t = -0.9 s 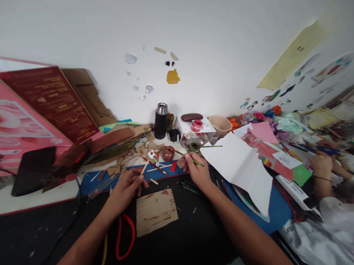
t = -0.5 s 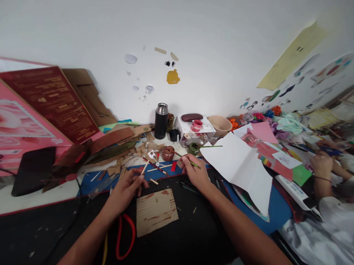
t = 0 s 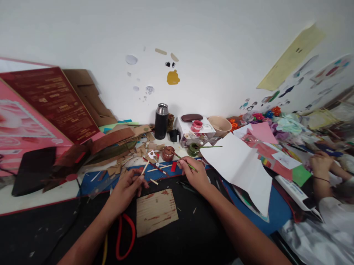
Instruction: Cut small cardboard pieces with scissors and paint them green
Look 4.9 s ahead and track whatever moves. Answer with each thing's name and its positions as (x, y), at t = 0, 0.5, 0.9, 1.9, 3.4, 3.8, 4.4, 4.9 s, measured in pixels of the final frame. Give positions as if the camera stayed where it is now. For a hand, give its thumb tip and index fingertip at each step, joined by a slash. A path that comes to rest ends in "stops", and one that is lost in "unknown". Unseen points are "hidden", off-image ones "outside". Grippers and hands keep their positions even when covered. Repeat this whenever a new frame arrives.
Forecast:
green-handled paintbrush: (187, 163) (186, 164) (187, 163) (190, 161) (181, 156) (182, 163) (184, 161) (180, 161)
left hand: (148, 175)/(145, 174) (148, 175)/(145, 174) (148, 175)/(145, 174) (148, 174)/(145, 175) (144, 170)/(142, 178) (142, 170)/(141, 178) (146, 172)/(143, 181) (146, 172)/(141, 180)
right hand: (181, 161)/(179, 168) (180, 162)/(177, 166) (179, 161)/(178, 167) (185, 155)/(180, 161) (181, 146)/(173, 157) (178, 154)/(172, 164) (183, 152)/(176, 161) (180, 153)/(173, 163)

